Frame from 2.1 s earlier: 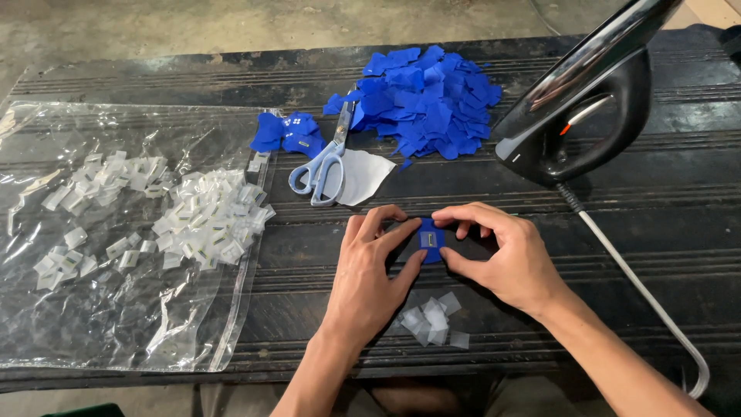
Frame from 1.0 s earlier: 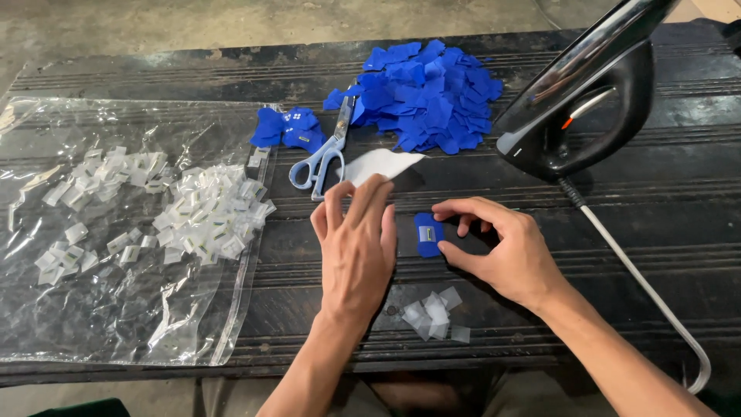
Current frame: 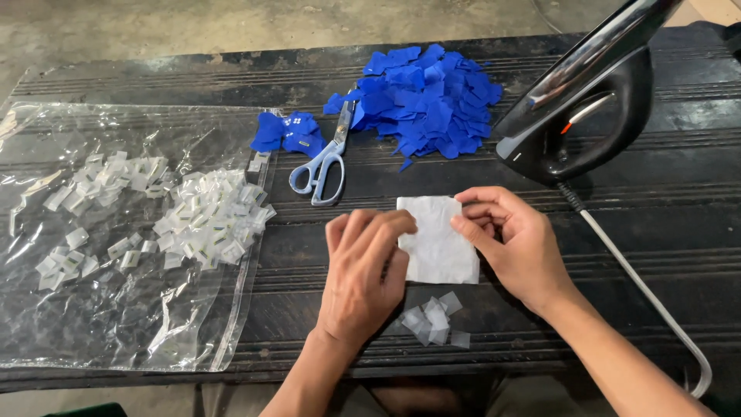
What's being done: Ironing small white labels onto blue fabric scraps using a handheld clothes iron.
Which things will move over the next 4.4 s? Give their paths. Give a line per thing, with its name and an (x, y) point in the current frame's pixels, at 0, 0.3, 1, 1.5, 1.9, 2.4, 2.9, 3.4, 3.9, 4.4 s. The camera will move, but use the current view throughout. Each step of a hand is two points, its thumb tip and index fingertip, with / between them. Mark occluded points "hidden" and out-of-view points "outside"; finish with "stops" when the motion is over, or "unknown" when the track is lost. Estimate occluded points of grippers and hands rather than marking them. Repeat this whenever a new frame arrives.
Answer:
left hand: (392, 246)/(413, 235) (435, 264)/(417, 220) (426, 262)/(412, 226) (426, 264)/(412, 225) (426, 263)/(412, 224) (423, 263)/(421, 227) stops
right hand: (455, 222)/(455, 202) (447, 226)/(450, 203) (446, 237)/(446, 220) (443, 246)/(444, 230) (444, 248)/(443, 232) (444, 249)/(443, 232) (459, 220)/(459, 194) (558, 163)/(608, 178) (582, 131)/(600, 141) (603, 104)/(595, 132)

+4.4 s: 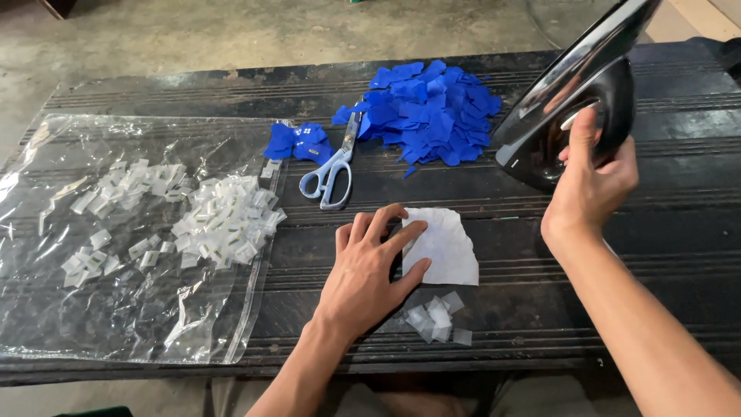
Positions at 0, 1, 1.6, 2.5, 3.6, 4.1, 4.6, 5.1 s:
black clothes iron: (574, 101) (552, 183) (542, 228) (535, 235) (531, 229) (528, 228) (545, 180) (548, 138)
right hand: (590, 111)/(586, 137) (525, 156)/(583, 164) (513, 217)/(572, 206) (505, 228)/(556, 212) (508, 225)/(566, 211) (505, 223)/(545, 194) (528, 166)/(585, 169) (579, 105)/(626, 159)

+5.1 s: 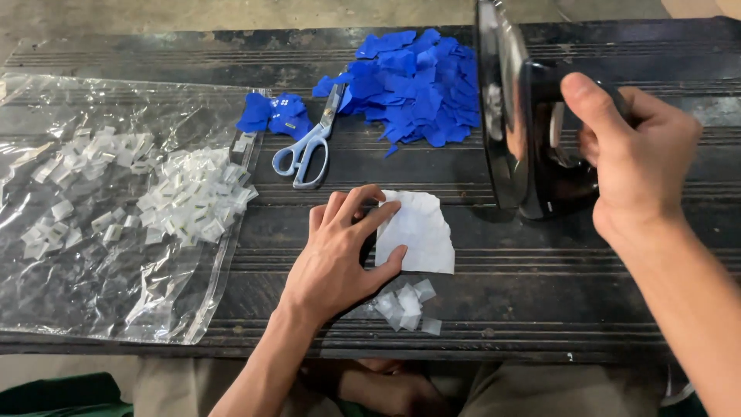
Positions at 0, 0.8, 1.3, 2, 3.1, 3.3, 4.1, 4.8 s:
black clothes iron: (533, 122) (573, 132) (581, 133) stops
white pressing cloth: (415, 233) (413, 237) (412, 235) (405, 230) (401, 224) (397, 217) (380, 195) (346, 163)
left hand: (404, 250)/(400, 209) (400, 254)/(395, 216) (400, 253)/(395, 213) (396, 251)/(392, 211) (396, 270)/(396, 240) (393, 259)/(397, 243) (366, 222)/(372, 214) (324, 198)/(325, 189)
right hand: (569, 85)/(614, 148) (661, 124)/(614, 171) (653, 142)/(608, 179) (421, 235)/(424, 224) (405, 263)/(410, 236) (412, 245)/(412, 237) (419, 242)/(412, 239) (421, 240)/(411, 236)

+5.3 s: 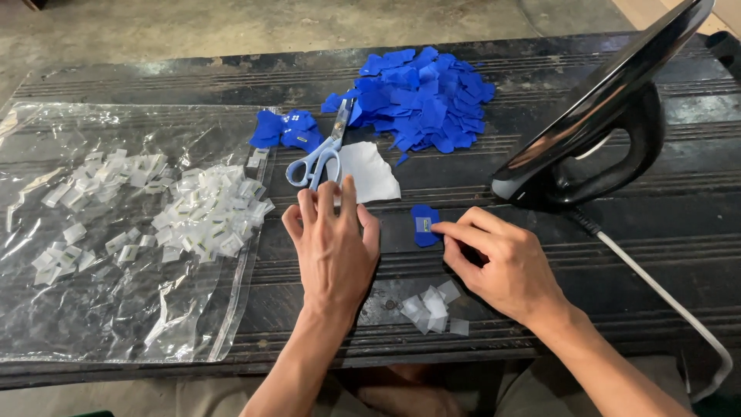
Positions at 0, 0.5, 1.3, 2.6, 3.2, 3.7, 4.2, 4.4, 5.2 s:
black clothes iron: (593, 125) (593, 125) (594, 121) (577, 99) stops
left hand: (356, 213)/(348, 185) (435, 247)/(431, 204) (437, 243)/(429, 212) (435, 243)/(428, 208) (429, 248)/(424, 210) (428, 243)/(424, 221) (427, 240)/(428, 235) (427, 238)/(428, 235) (421, 232)/(420, 221)
right hand: (446, 234)/(434, 231) (452, 226)/(436, 226) (524, 195)/(604, 183) (557, 185)/(594, 179) (461, 215)/(453, 203) (437, 218)/(440, 204) (450, 209)/(447, 204) (456, 209)/(449, 204) (428, 225)/(430, 206)

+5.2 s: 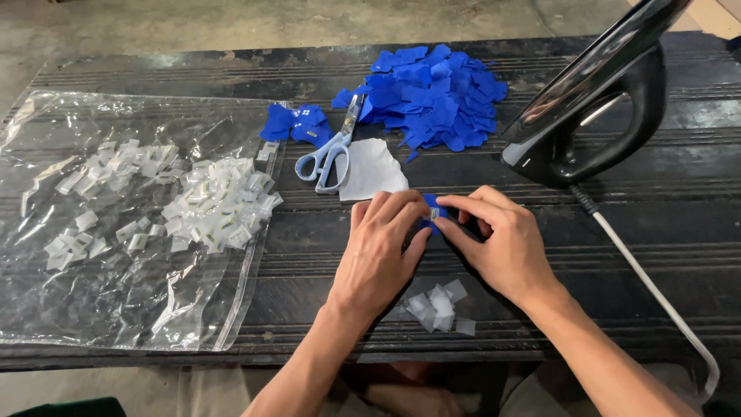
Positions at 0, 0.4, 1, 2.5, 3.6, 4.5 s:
blue fabric scrap: (434, 213) (432, 213) (431, 214) (437, 216) (437, 216) (308, 116)
left hand: (428, 230)/(428, 218) (425, 231)/(421, 198) (428, 231)/(425, 202) (428, 233)/(420, 217) (429, 228)/(419, 215) (305, 126)/(313, 134)
right hand: (436, 223)/(439, 204) (437, 221)/(439, 203) (440, 222)/(439, 204) (448, 265)/(444, 251) (451, 218)/(450, 207) (451, 196)/(444, 194)

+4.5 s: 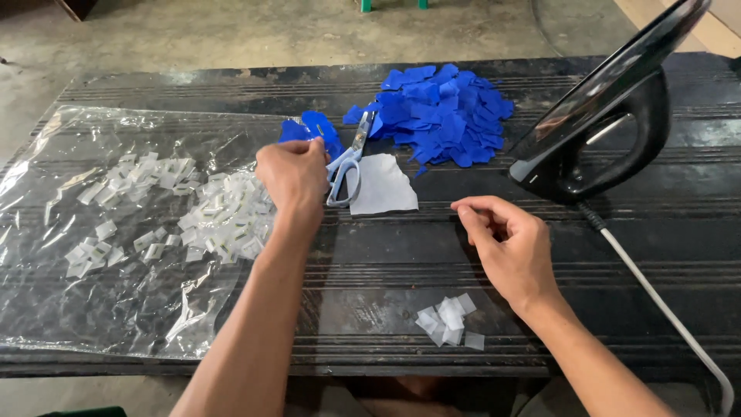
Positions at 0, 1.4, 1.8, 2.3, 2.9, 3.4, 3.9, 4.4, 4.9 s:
left hand: (318, 142)/(325, 149) (436, 156)/(433, 153) (413, 120)/(416, 130) (441, 213)/(441, 222) (446, 218)/(449, 201) (432, 256)/(434, 231) (415, 230)/(420, 226) (318, 230)/(298, 209) (307, 229)/(297, 201)
right hand: (459, 211)/(453, 209) (460, 218)/(450, 213) (458, 221)/(450, 218) (465, 212)/(458, 194) (485, 215)/(472, 206) (454, 233)/(446, 224) (442, 234)/(445, 230) (453, 227)/(454, 223) (451, 228)/(450, 225)

